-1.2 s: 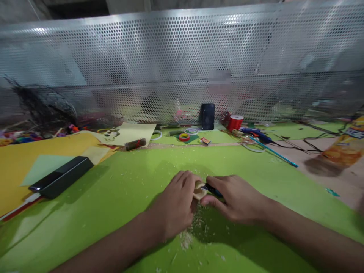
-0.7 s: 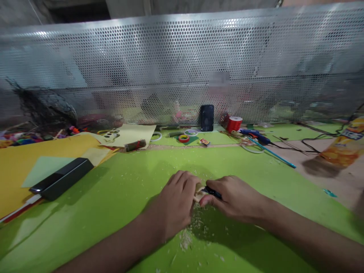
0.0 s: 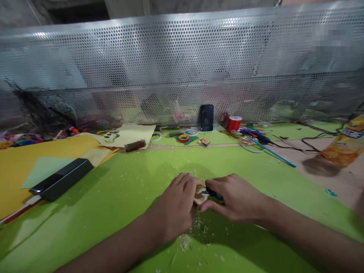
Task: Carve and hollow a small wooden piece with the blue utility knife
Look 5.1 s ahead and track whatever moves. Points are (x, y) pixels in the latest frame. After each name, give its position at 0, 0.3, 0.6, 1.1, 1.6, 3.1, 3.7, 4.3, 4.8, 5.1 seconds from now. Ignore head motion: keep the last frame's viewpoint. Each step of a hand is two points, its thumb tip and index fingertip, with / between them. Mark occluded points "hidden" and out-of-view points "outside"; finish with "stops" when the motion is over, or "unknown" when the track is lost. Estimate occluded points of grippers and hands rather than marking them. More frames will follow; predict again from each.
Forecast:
left hand: (198, 202)/(203, 191) (192, 197)/(200, 191) (185, 195)/(198, 191) (199, 201)/(202, 189) (198, 199)/(201, 190) (208, 204)/(202, 185) (199, 194)/(200, 188) (210, 206)/(203, 188) (205, 204)/(203, 189) (200, 194)/(202, 188)
right hand: (198, 208)/(211, 198) (198, 202)/(214, 198) (196, 200)/(214, 199) (197, 208)/(211, 197) (197, 204)/(213, 197) (198, 207)/(211, 193) (196, 200)/(217, 200) (198, 209)/(211, 196) (198, 207)/(215, 203) (196, 203)/(215, 202)

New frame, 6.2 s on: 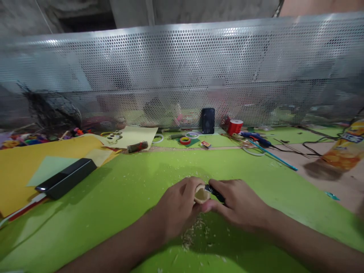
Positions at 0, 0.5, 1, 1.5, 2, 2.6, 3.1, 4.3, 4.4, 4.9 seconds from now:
small hollow wooden tube: (201, 194) (202, 192) (201, 194) (203, 198) (204, 201) (202, 198) (202, 196) (201, 194) stops
left hand: (210, 204)/(203, 188) (205, 198)/(202, 186) (195, 193)/(200, 189) (212, 207)/(207, 190) (214, 217)/(207, 193) (212, 207)/(204, 192) (211, 209)/(205, 190) (210, 206)/(204, 192) (209, 203)/(203, 191) (203, 199)/(201, 190)
right hand: (200, 201)/(215, 200) (199, 199)/(218, 203) (198, 199)/(220, 204) (200, 208)/(213, 197) (203, 221)/(216, 198) (201, 205)/(218, 202) (200, 207)/(215, 195) (200, 202)/(217, 197) stops

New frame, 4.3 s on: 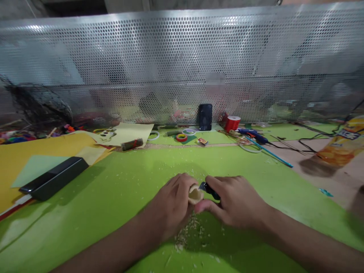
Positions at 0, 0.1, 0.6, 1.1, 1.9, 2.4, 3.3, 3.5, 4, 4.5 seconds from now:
left hand: (205, 207)/(199, 192) (204, 203)/(198, 191) (197, 198)/(196, 189) (204, 206)/(199, 189) (197, 197)/(196, 188) (204, 206)/(198, 189) (200, 199)/(197, 189) (206, 208)/(200, 192) (204, 206)/(198, 192) (201, 205)/(197, 188)

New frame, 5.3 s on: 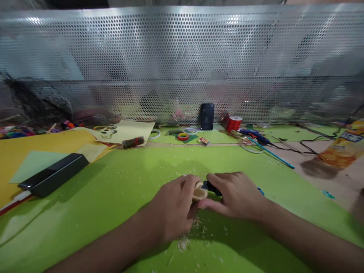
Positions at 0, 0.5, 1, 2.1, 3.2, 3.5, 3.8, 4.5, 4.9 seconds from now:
left hand: (204, 203)/(200, 188) (198, 201)/(200, 192) (194, 199)/(197, 194) (201, 202)/(199, 189) (194, 201)/(198, 188) (198, 204)/(200, 188) (199, 201)/(200, 191) (199, 203)/(200, 189) (198, 205)/(200, 189)
right hand: (198, 202)/(213, 192) (198, 205)/(214, 197) (196, 203)/(214, 197) (197, 205)/(212, 195) (195, 203)/(211, 194) (196, 203)/(213, 198) (196, 201)/(214, 199) (196, 208)/(211, 201) (195, 207)/(210, 199)

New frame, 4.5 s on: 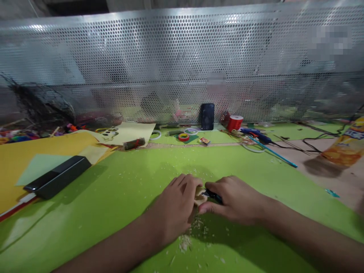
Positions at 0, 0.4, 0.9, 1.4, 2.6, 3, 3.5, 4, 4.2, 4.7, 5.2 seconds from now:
small hollow wooden tube: (200, 195) (199, 196) (199, 194) (201, 196) (195, 186) (188, 183) (187, 184) (188, 186) (189, 181) (194, 194) (199, 207)
blue and black utility knife: (214, 196) (213, 196) (214, 193) (215, 194) (214, 188) (217, 180) (217, 187) (214, 191) (215, 194) (217, 203) (215, 209)
left hand: (200, 203)/(201, 189) (199, 205)/(201, 189) (200, 203)/(201, 191) (204, 203)/(201, 192) (200, 195)/(196, 184) (193, 173)/(196, 172) (189, 172)/(195, 173) (192, 178)/(195, 174) (196, 187)/(197, 181) (191, 206)/(202, 187) (194, 215)/(207, 196)
right hand: (197, 208)/(212, 201) (196, 207)/(211, 199) (196, 208)/(213, 198) (197, 205)/(216, 200) (197, 195)/(213, 194) (207, 181)/(214, 183) (200, 189)/(204, 184) (199, 191)/(209, 200) (200, 197)/(213, 205) (213, 208)/(220, 212) (217, 213)/(211, 213)

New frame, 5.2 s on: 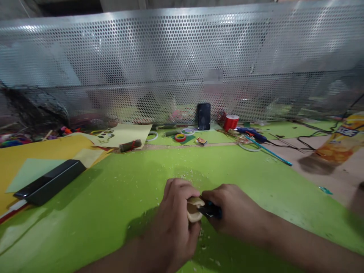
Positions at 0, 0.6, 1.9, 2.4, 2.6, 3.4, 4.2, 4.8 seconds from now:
small hollow wooden tube: (194, 209) (194, 199) (190, 212) (191, 218) (187, 212) (192, 221) stops
blue and black utility knife: (212, 210) (212, 200) (210, 210) (213, 214) (214, 214) (212, 215) stops
left hand: (189, 217)/(201, 198) (193, 203)/(206, 179) (203, 221)/(189, 208) (214, 243)/(195, 212) (213, 238)/(192, 209) (214, 245)/(195, 216) (213, 248)/(192, 218) (215, 256)/(194, 221)
right hand: (213, 214)/(208, 214) (210, 205)/(210, 206) (209, 218)/(207, 213) (213, 222)/(212, 219) (213, 221)/(214, 217) (212, 222)/(208, 219) stops

